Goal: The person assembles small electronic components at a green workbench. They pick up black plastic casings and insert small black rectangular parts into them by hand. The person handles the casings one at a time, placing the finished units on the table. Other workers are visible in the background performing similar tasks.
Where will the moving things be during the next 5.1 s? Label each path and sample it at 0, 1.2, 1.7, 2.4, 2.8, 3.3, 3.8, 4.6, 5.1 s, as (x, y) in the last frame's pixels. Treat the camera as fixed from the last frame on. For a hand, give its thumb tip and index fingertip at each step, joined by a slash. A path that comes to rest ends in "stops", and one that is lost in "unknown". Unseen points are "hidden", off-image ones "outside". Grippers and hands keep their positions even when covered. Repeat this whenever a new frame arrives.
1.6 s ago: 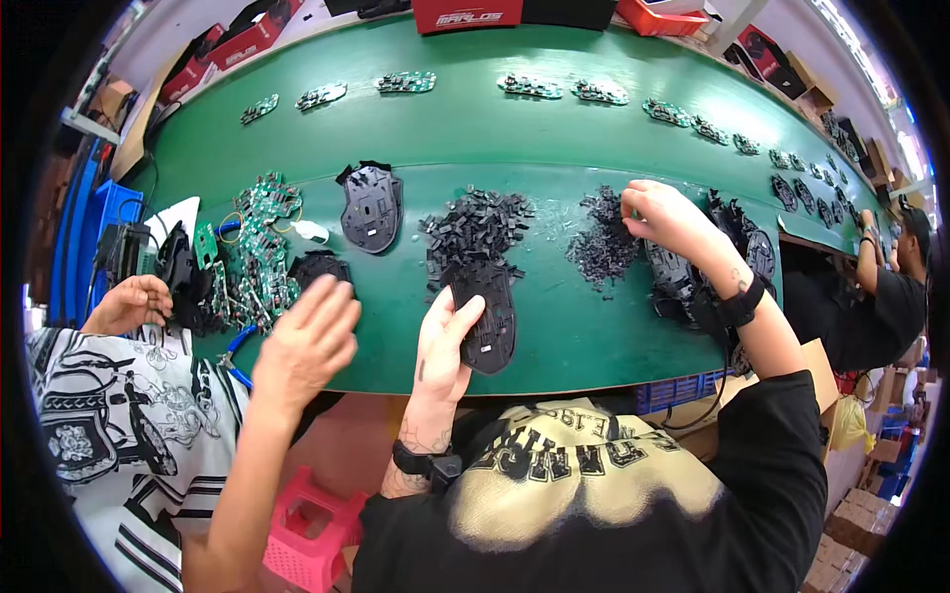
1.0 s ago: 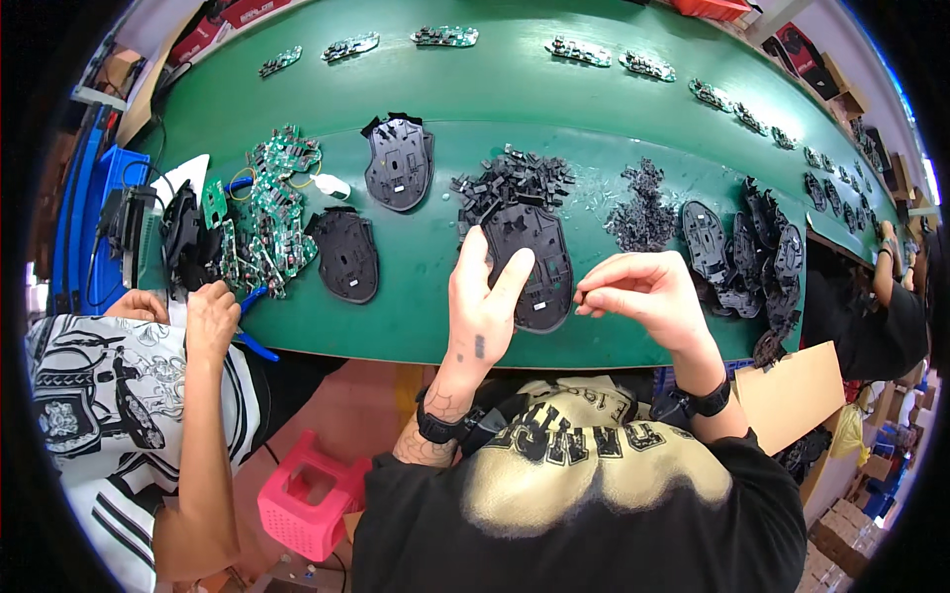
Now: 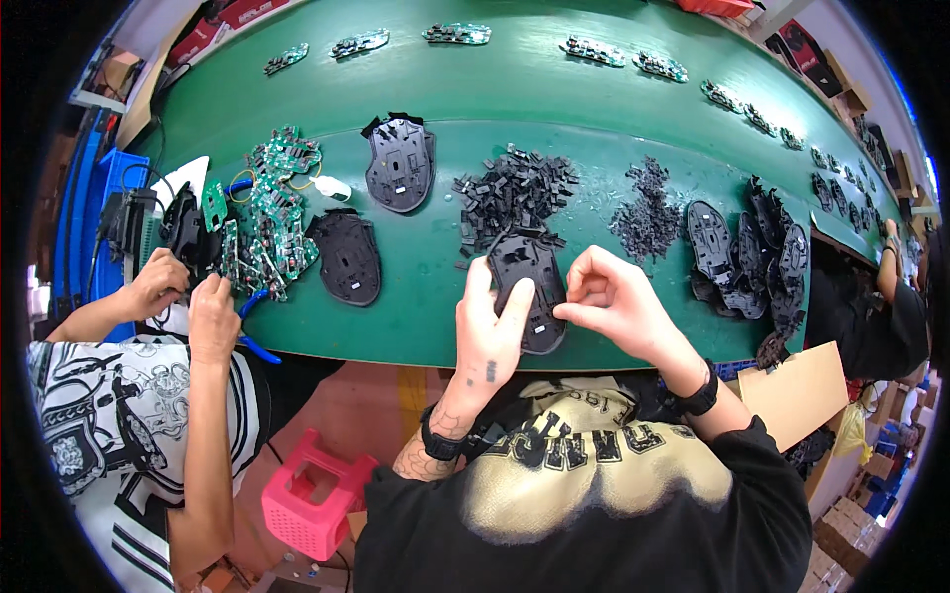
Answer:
black plastic mouse casing: (527, 292) (616, 243) (819, 182) (797, 184) (816, 186) stops
black plastic mouse casing: (708, 237) (708, 237) (708, 237) (708, 237) (709, 258) (704, 242) (457, 309) (524, 276) (536, 278)
small black rectangular part: hidden hidden hidden hidden hidden hidden (662, 171) (565, 287) (566, 294)
left hand: (526, 281)/(515, 257) (610, 271)/(564, 197) (597, 253)/(558, 191) (682, 269)/(706, 221) (689, 263)/(734, 219) (707, 262)/(731, 233) (429, 306)/(473, 246) (521, 266)/(522, 234) (535, 273)/(535, 240)
right hand: (563, 309)/(568, 287) (638, 244)/(643, 213) (825, 171)/(823, 162) (798, 174)/(801, 172) (809, 162)/(811, 161) (779, 199)/(771, 190) (670, 175)/(670, 170) (582, 295)/(573, 281) (579, 303)/(580, 295)

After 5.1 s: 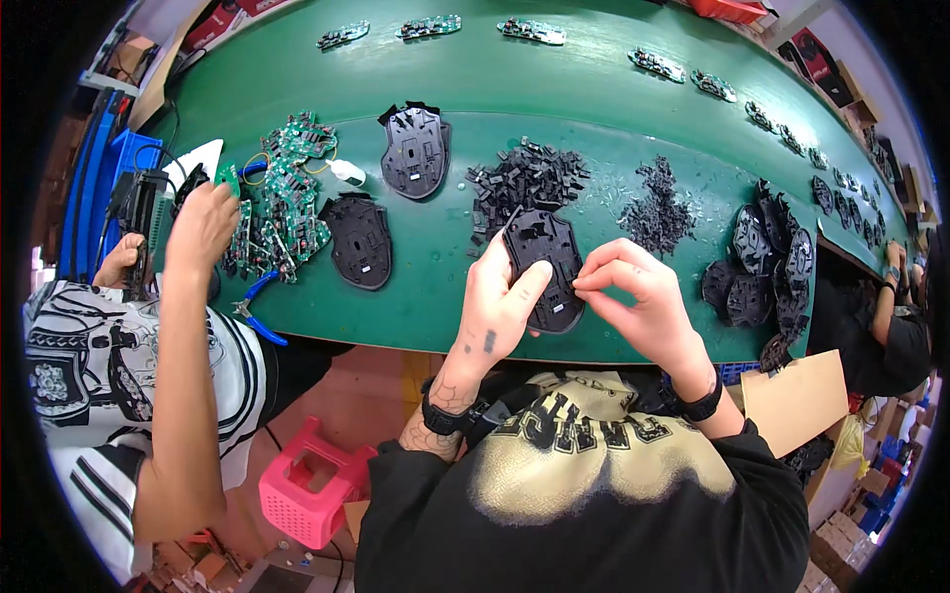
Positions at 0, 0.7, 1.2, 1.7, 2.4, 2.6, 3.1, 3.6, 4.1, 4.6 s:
black plastic mouse casing: (545, 270) (517, 266) (530, 252) (611, 234) (786, 179) (791, 187) (822, 192) stops
black plastic mouse casing: (775, 215) (775, 215) (775, 215) (775, 215) (775, 215) (775, 215) (760, 215) (760, 138) (521, 276) (500, 283)
left hand: (544, 264)/(546, 232) (511, 256)/(511, 232) (528, 249)/(521, 226) (631, 243)/(618, 199) (598, 265)/(596, 233) (667, 268)/(677, 244) (761, 199)/(734, 176) (753, 126)/(743, 105) (496, 259)/(509, 227) (484, 268)/(495, 240)
right hand: (586, 296)/(588, 287) (589, 248)/(586, 234) (582, 254)/(581, 249) (662, 232)/(653, 206) (798, 172)/(801, 169) (802, 179)/(804, 177) (864, 217)/(861, 209) (782, 246)/(778, 235) (689, 241)/(694, 235) (689, 244)/(694, 238)

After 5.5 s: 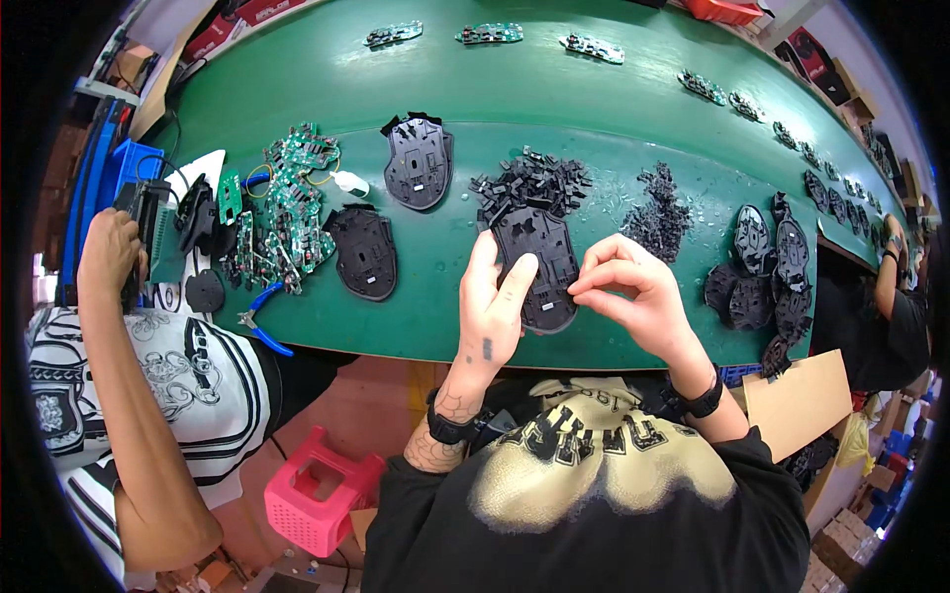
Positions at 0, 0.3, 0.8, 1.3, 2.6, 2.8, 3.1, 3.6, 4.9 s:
black plastic mouse casing: (536, 268) (541, 272) (549, 275) (523, 294) (531, 272) (550, 266) (588, 257) (650, 254) (796, 184)
small black rectangular part: (570, 292) (571, 290) (576, 294) (548, 309) hidden hidden hidden hidden hidden
small black rectangular part: hidden hidden hidden hidden (593, 242) (619, 247) (640, 260) (674, 261) hidden
left hand: (529, 256)/(530, 232) (535, 259)/(535, 236) (544, 264)/(541, 240) (518, 281)/(513, 259) (526, 268)/(518, 242) (547, 271)/(535, 244) (594, 266)/(579, 231) (658, 266)/(648, 222) (744, 248)/(720, 223)
right hand: (579, 300)/(577, 288) (581, 298)/(578, 286) (587, 303)/(584, 292) (556, 312)/(563, 298) (605, 246)/(605, 241) (627, 247)/(628, 242) (648, 262)/(647, 252) (679, 272)/(679, 259) (801, 171)/(803, 170)

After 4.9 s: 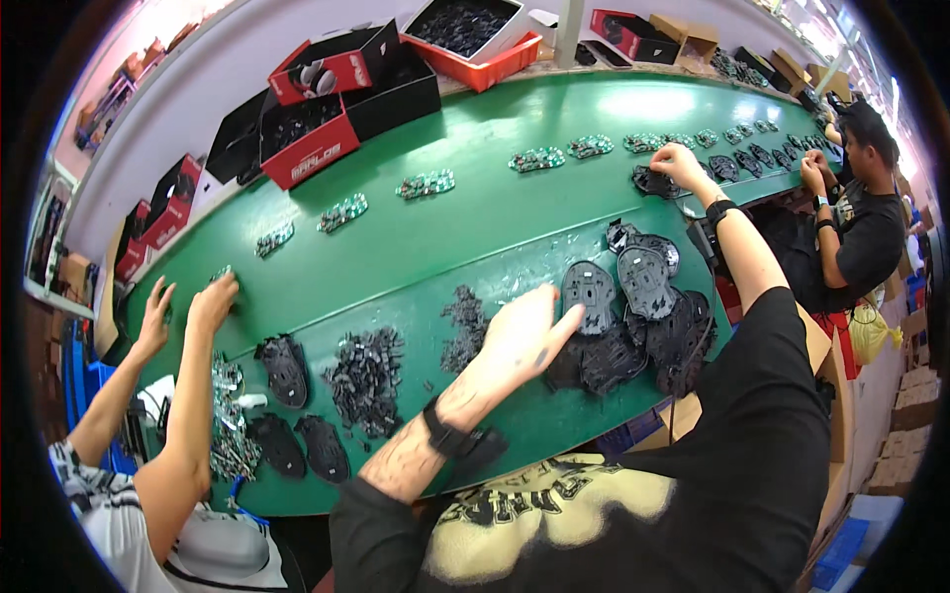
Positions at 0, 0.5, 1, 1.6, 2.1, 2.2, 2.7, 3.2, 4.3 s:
black plastic mouse casing: (656, 182) (679, 178) stops
black plastic mouse casing: (588, 296) (568, 296) (391, 454) (376, 442) (389, 416) (389, 416) (396, 418) (387, 421) (594, 218)
small black rectangular part: hidden hidden hidden (510, 314) (424, 426) (423, 430) (430, 425) hidden hidden
left hand: (578, 314)/(551, 300) (551, 291)/(541, 256) (388, 455)/(357, 419) (365, 432)/(363, 416) (382, 411)/(365, 385) (382, 412)/(365, 385) (390, 414)/(373, 387) (377, 419)/(358, 395) (422, 405)/(393, 369)
right hand: (654, 167)/(657, 163) (624, 276)/(615, 269) (524, 312)/(523, 301) (518, 320)/(517, 311) (439, 430)/(429, 424) (436, 431)/(424, 425) (440, 429)/(433, 420) (446, 382)/(436, 378) (605, 204)/(597, 193)

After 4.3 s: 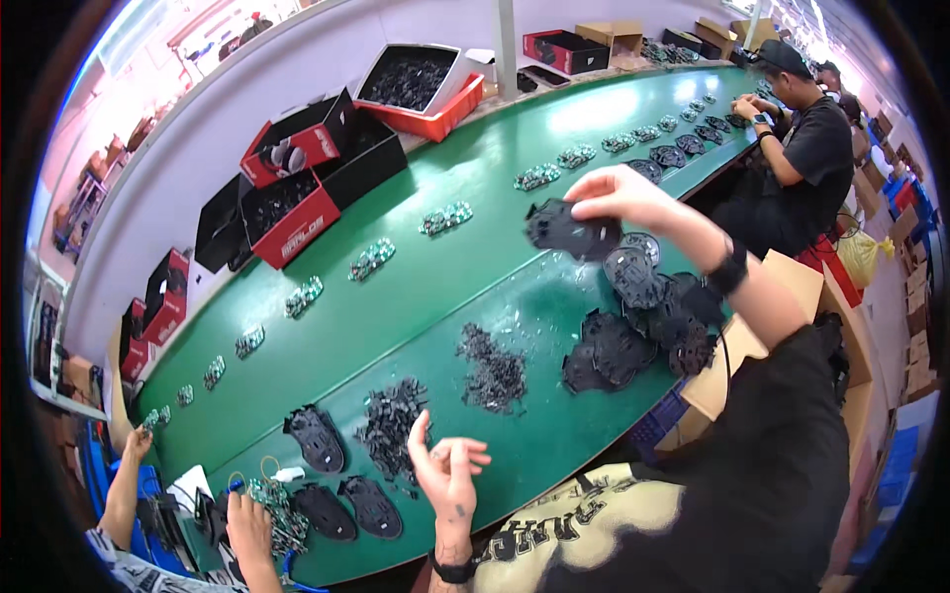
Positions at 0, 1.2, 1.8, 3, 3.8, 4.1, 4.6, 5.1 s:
black plastic mouse casing: (573, 230) (623, 177) stops
black plastic mouse casing: (634, 277) (634, 277) (604, 337) (438, 480) (419, 497) (426, 496) (420, 498) (428, 502)
small black rectangular part: hidden hidden hidden hidden (517, 411) (482, 481) (458, 493) (463, 498)
left hand: (458, 440)/(422, 414) (622, 288)/(584, 272) (576, 326)/(579, 301) (426, 485)/(421, 466) (418, 500)/(403, 477) (433, 492)/(421, 469) (428, 491)/(419, 472) (440, 497)/(429, 480)
right hand: (579, 215)/(570, 207) (612, 123)/(610, 123) (627, 289)/(607, 261) (531, 399)/(535, 397) (527, 414)/(527, 409) (494, 477)/(483, 475) (470, 491)/(458, 488) (471, 500)/(465, 488)

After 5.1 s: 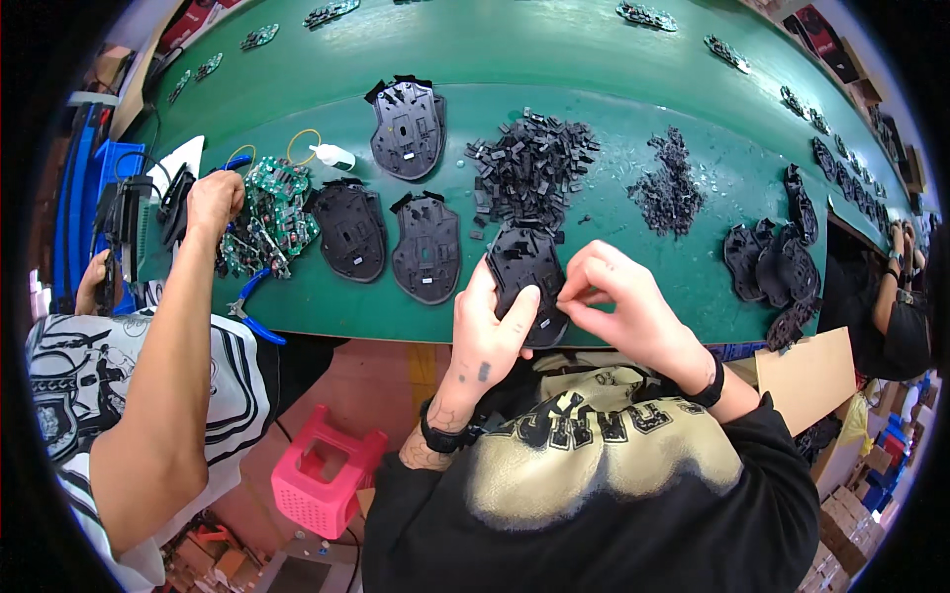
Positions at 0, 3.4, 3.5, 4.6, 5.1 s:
black plastic mouse casing: (527, 285) (804, 144) (805, 145) (821, 151) (821, 151)
black plastic mouse casing: hidden hidden hidden (704, 267) (470, 272)
left hand: (535, 286)/(525, 257) (512, 422)/(582, 290) (488, 399)/(554, 281) (721, 277)/(710, 215) (472, 279)/(480, 239)
right hand: (564, 310)/(571, 291) (800, 173)/(802, 162) (801, 173)/(803, 163) (712, 288)/(730, 229) (790, 288)/(815, 283)

